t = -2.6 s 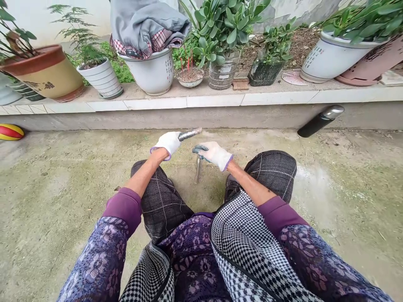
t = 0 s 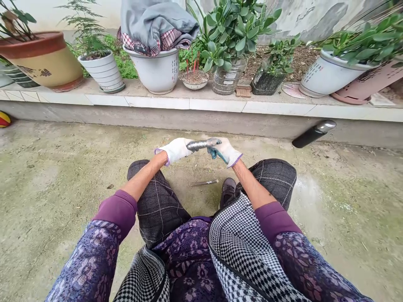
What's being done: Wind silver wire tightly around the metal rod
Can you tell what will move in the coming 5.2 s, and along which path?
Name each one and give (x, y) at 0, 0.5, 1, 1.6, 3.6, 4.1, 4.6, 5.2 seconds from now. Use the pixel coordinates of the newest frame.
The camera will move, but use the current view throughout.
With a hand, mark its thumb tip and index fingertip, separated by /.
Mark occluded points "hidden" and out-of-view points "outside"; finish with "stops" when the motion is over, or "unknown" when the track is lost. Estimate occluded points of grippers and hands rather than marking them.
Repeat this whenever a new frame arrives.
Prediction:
thick rod wrapped in silver wire: (192, 146) (182, 145) (187, 157) (173, 129) (181, 145) (184, 142) (188, 160) (184, 142)
thin stick with wire at one end: (206, 183) (198, 175) (205, 181) (202, 179) (201, 179) (202, 178) (206, 187) (201, 176)
left hand: (192, 153)/(194, 152) (181, 146)/(182, 147) (185, 163)/(187, 163) (185, 141)/(186, 136) (179, 150)/(180, 150) (188, 151)/(187, 149) (186, 163)/(187, 162) (188, 151)/(191, 148)
right hand: (206, 145)/(206, 146) (197, 157)/(196, 160) (201, 155)/(199, 156) (203, 149)/(201, 147) (197, 159)/(194, 158) (201, 152)/(198, 155) (201, 155)/(199, 157) (196, 152)/(195, 153)

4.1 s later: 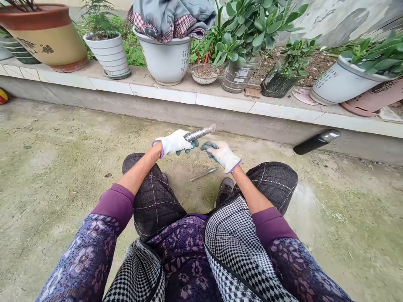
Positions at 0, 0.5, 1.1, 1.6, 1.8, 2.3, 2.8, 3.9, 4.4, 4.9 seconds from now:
thick rod wrapped in silver wire: (189, 137) (191, 155) (189, 137) (190, 130) (190, 129) (189, 129) (184, 123) (179, 122) (188, 137) (192, 140)
thin stick with wire at one end: (203, 174) (206, 184) (203, 173) (201, 169) (202, 171) (206, 175) (204, 171) (190, 170) (192, 165) (195, 165)
left hand: (191, 147)/(191, 144) (188, 158)/(189, 157) (192, 146)/(195, 143) (194, 142)/(197, 137) (196, 141)/(197, 136) (201, 140)/(201, 137) (199, 128)/(196, 132) (196, 136)/(193, 135) (196, 147)/(199, 141) (201, 148)/(199, 142)
right hand: (205, 148)/(202, 151) (205, 152)/(202, 153) (200, 148)/(199, 149) (207, 142)/(208, 137) (208, 144)/(209, 134) (210, 143)/(210, 140) (210, 144)/(207, 143) (205, 145)/(204, 144) (209, 152)/(205, 150) (209, 150)/(210, 146)

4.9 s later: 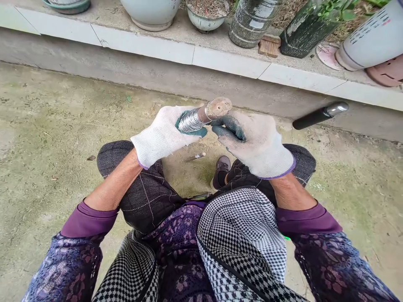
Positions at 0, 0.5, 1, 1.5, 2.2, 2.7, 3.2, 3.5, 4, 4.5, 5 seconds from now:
thick rod wrapped in silver wire: (192, 121) (194, 125) (190, 117) (194, 119) (192, 121) (198, 133) (203, 137) (191, 121) (195, 129) (192, 126) (182, 125)
thin stick with wire at one end: (196, 157) (195, 152) (198, 158) (196, 154) (193, 157) (198, 160) (204, 160) (202, 158) (198, 165) (201, 161) (204, 157)
left hand: (205, 134)/(202, 125) (204, 134)/(205, 125) (206, 129)/(201, 128) (208, 136)/(205, 138) (204, 132)/(207, 125) (201, 140)/(202, 135) (200, 138)/(204, 128) (206, 142)/(205, 139) (209, 141)/(208, 133) (209, 137)/(205, 131) (207, 134)/(200, 138)

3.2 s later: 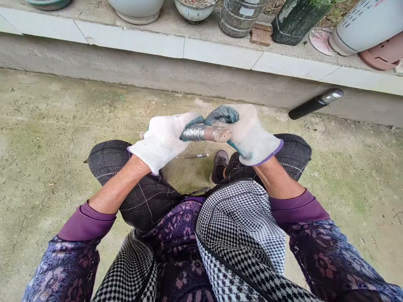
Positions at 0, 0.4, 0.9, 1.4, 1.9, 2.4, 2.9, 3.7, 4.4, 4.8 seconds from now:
thick rod wrapped in silver wire: (195, 133) (181, 118) (186, 125) (182, 122) (172, 122) (171, 124) (173, 127) (182, 130) (171, 122) (166, 122)
thin stick with wire at one end: (197, 156) (195, 155) (191, 162) (195, 158) (198, 154) (191, 152) (198, 158) (199, 174) (204, 162) (205, 153)
left hand: (193, 134)/(196, 124) (198, 137)/(197, 135) (201, 137)/(199, 129) (200, 133)/(196, 126) (198, 130)/(191, 134) (196, 126)/(184, 136) (194, 129)/(190, 136) (194, 138)/(192, 134) (190, 135)/(188, 132) (183, 129)/(183, 127)

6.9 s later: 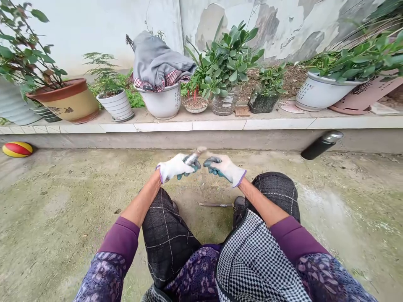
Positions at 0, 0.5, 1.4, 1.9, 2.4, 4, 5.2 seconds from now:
thick rod wrapped in silver wire: (190, 160) (186, 160) (191, 148) (194, 142) (209, 148) (212, 171) (213, 182)
thin stick with wire at one end: (215, 205) (204, 195) (209, 190) (196, 192) hidden (193, 195) (191, 195)
left hand: (194, 166)/(196, 163) (186, 163)/(188, 163) (200, 141)/(198, 139) (198, 131)/(197, 132) unknown
right hand: (206, 165)/(205, 166) (208, 170)/(208, 171) (205, 160)/(202, 156) (202, 164)/(204, 146) (216, 156)/(212, 160) (216, 172)/(221, 172) (216, 188)/(219, 187)

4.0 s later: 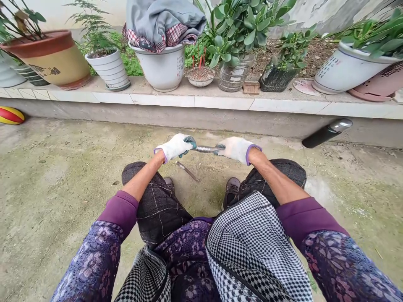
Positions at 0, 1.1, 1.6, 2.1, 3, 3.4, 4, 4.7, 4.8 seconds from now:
thick rod wrapped in silver wire: (209, 149) (209, 161) (209, 127) (210, 139) (211, 159) (213, 132) (204, 157) (209, 126) (207, 137)
thin stick with wire at one end: (188, 171) (185, 171) (186, 178) (184, 172) (185, 172) (188, 171) (186, 180) stops
left hand: (195, 148)/(195, 148) (191, 153)/(194, 151) (195, 140)/(198, 140) (194, 147)/(196, 146) (193, 148)/(195, 147) (196, 143)/(200, 141) (191, 140)/(195, 141) (195, 140)/(199, 142) (194, 137)/(195, 139)
right hand: (213, 151)/(218, 151) (211, 166)/(214, 165) (215, 135)/(214, 136) unknown

